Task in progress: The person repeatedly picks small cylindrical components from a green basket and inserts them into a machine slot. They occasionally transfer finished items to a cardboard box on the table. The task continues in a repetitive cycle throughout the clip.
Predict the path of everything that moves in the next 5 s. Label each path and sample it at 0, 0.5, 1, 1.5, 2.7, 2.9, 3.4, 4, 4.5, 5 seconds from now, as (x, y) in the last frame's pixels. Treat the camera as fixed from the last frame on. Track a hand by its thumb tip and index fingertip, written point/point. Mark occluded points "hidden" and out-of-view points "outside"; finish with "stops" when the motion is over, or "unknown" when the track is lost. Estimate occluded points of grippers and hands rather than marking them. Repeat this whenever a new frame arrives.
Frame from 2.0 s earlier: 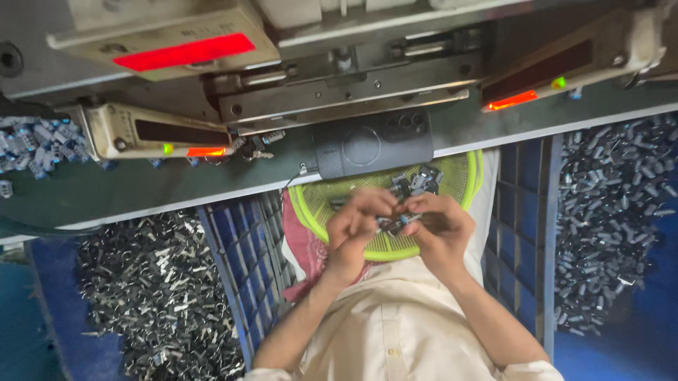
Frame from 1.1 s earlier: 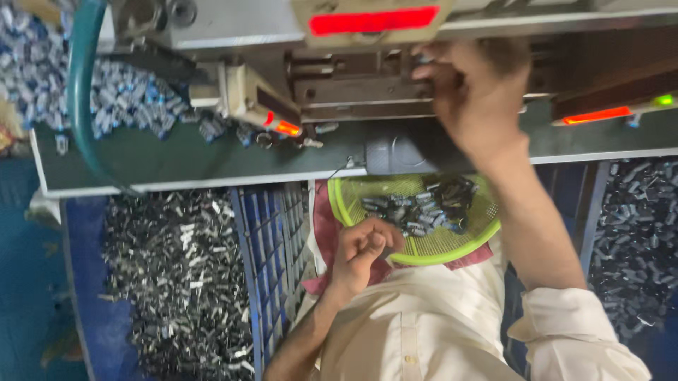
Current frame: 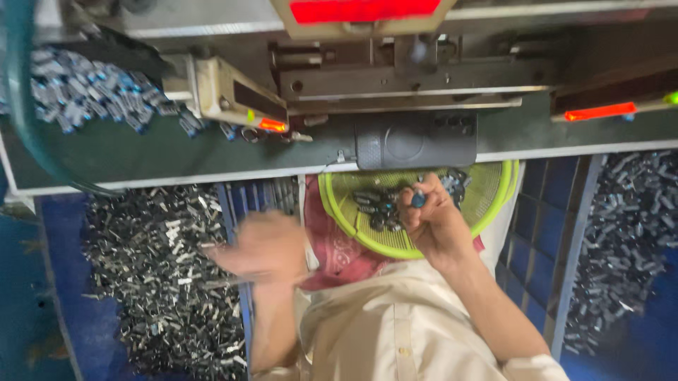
gray cylindrical component with blue cap: (417, 199) (424, 41) (407, 50) (407, 50) hidden hidden hidden hidden hidden hidden
gray cylindrical component with blue cap: hidden hidden hidden (400, 206) (415, 219) (422, 206) (415, 46) hidden hidden hidden
gray cylindrical component with blue cap: hidden hidden hidden hidden hidden hidden hidden (382, 217) (395, 219) (436, 42)
left hand: (280, 254)/(279, 244) (384, 224)/(381, 213) (398, 203)/(396, 190) (390, 212)/(385, 205) (393, 240)/(403, 229) (385, 252)/(383, 243) (340, 242)/(358, 236) (380, 234)/(369, 221) (377, 254)/(377, 231) (376, 235)/(377, 222)
right hand: (414, 199)/(425, 190) (446, 44)/(446, 42) (449, 164)/(437, 160) (399, 217)/(411, 191) (415, 223)/(429, 214) (432, 199)/(435, 202) (437, 45)/(429, 36) (392, 222)/(391, 215) (396, 223)/(411, 210) (456, 52)/(458, 58)

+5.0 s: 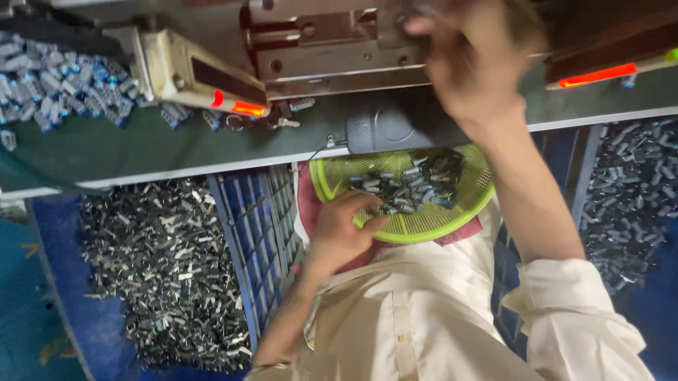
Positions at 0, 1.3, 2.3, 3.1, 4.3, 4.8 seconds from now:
gray cylindrical component with blue cap: hidden (399, 202) (405, 19) hidden hidden hidden
left hand: (372, 220)/(373, 206) (388, 210)/(382, 201) (357, 215)/(376, 221) (366, 210)/(363, 204) outside outside
right hand: (443, 21)/(445, 27) (400, 206)/(418, 193) (433, 28)/(418, 28) (386, 193)/(402, 178) (395, 65)/(393, 41) (403, 52)/(408, 28)

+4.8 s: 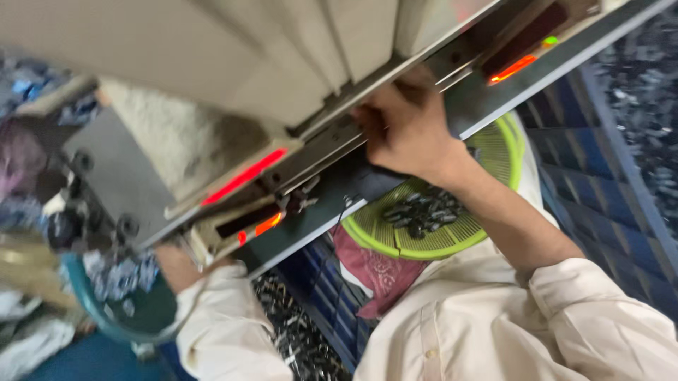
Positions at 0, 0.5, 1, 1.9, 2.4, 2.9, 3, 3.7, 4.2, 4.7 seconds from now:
gray cylindrical component with blue cap: hidden (294, 262) (411, 225) hidden hidden hidden hidden hidden hidden hidden
gray cylindrical component with blue cap: hidden hidden hidden hidden (307, 209) (334, 197) (342, 200) (397, 225) (440, 230) (436, 225)
left hand: (115, 33)/(113, 30) (293, 255)/(290, 255) (407, 231)/(398, 225) (322, 161)/(321, 153) (332, 172)/(317, 180) (320, 214)/(311, 199) (321, 189)/(309, 180) (385, 239)/(383, 222) (396, 227)/(393, 213) (145, 234)/(86, 205)
right hand: (359, 109)/(352, 95) (423, 172)/(432, 177) (422, 231)/(424, 209) (428, 205)/(433, 197) (418, 214)/(420, 207) (421, 223)/(420, 217) (421, 221)/(419, 218) (424, 217)/(423, 210) (431, 227)/(431, 214) (445, 209)/(425, 206)

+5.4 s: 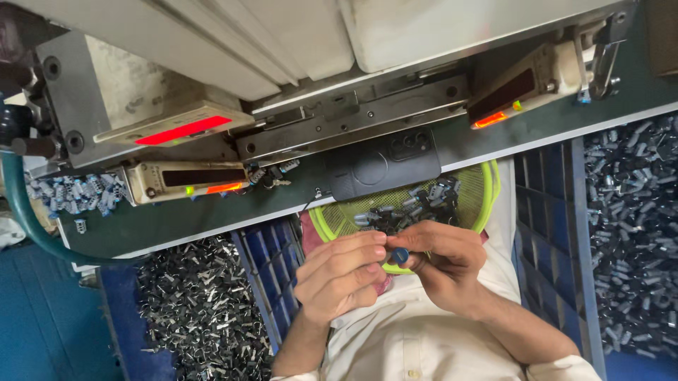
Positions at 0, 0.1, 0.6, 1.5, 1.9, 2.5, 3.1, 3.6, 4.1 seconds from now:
gray cylindrical component with blue cap: (398, 255) (400, 257) (401, 256) (415, 248) hidden hidden hidden hidden hidden
gray cylindrical component with blue cap: hidden hidden hidden hidden hidden hidden hidden (394, 231) (439, 199)
left hand: (390, 271)/(371, 261) (391, 267)/(373, 265) (398, 266)/(385, 272) (221, 236)/(233, 225) (46, 199)/(71, 210) unknown
right hand: (400, 252)/(394, 239) (407, 255)/(395, 241) (410, 253)/(396, 238) (432, 244)/(419, 236) outside (439, 223)/(431, 217) (396, 234)/(389, 215) (408, 232)/(397, 222) (435, 207)/(443, 192)

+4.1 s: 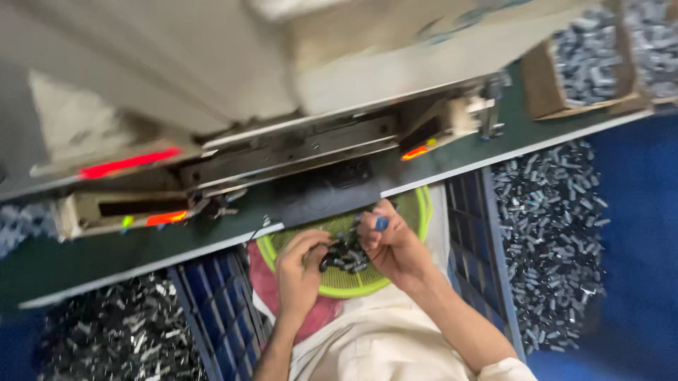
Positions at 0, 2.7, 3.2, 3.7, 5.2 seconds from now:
left hand: (324, 250)/(327, 241) (344, 244)/(351, 255) (350, 236)/(354, 247) (348, 250)/(354, 255) (341, 261)/(337, 248)

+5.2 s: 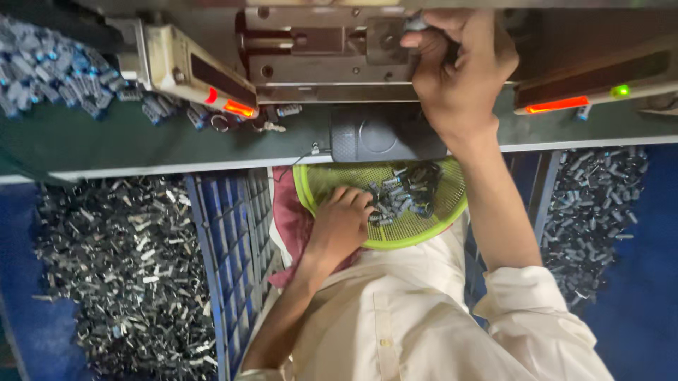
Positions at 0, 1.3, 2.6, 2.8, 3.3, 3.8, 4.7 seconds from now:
gray cylindrical component with blue cap: (415, 23) (370, 50) hidden hidden hidden hidden hidden
gray cylindrical component with blue cap: hidden (402, 214) (384, 48) (388, 46) hidden hidden hidden
gray cylindrical component with blue cap: hidden hidden hidden hidden (364, 227) (379, 224) hidden
left hand: (371, 214)/(369, 200) (397, 221)/(394, 211) (383, 210)/(386, 196) (198, 325)/(180, 317) (360, 233)/(358, 224) (368, 241)/(367, 234) (360, 208)/(360, 198)
right hand: (430, 22)/(427, 13) (410, 216)/(414, 207) (413, 51)/(397, 39) (407, 174)/(410, 177) (368, 230)/(369, 223) (377, 234)/(391, 216) (431, 49)/(434, 60)

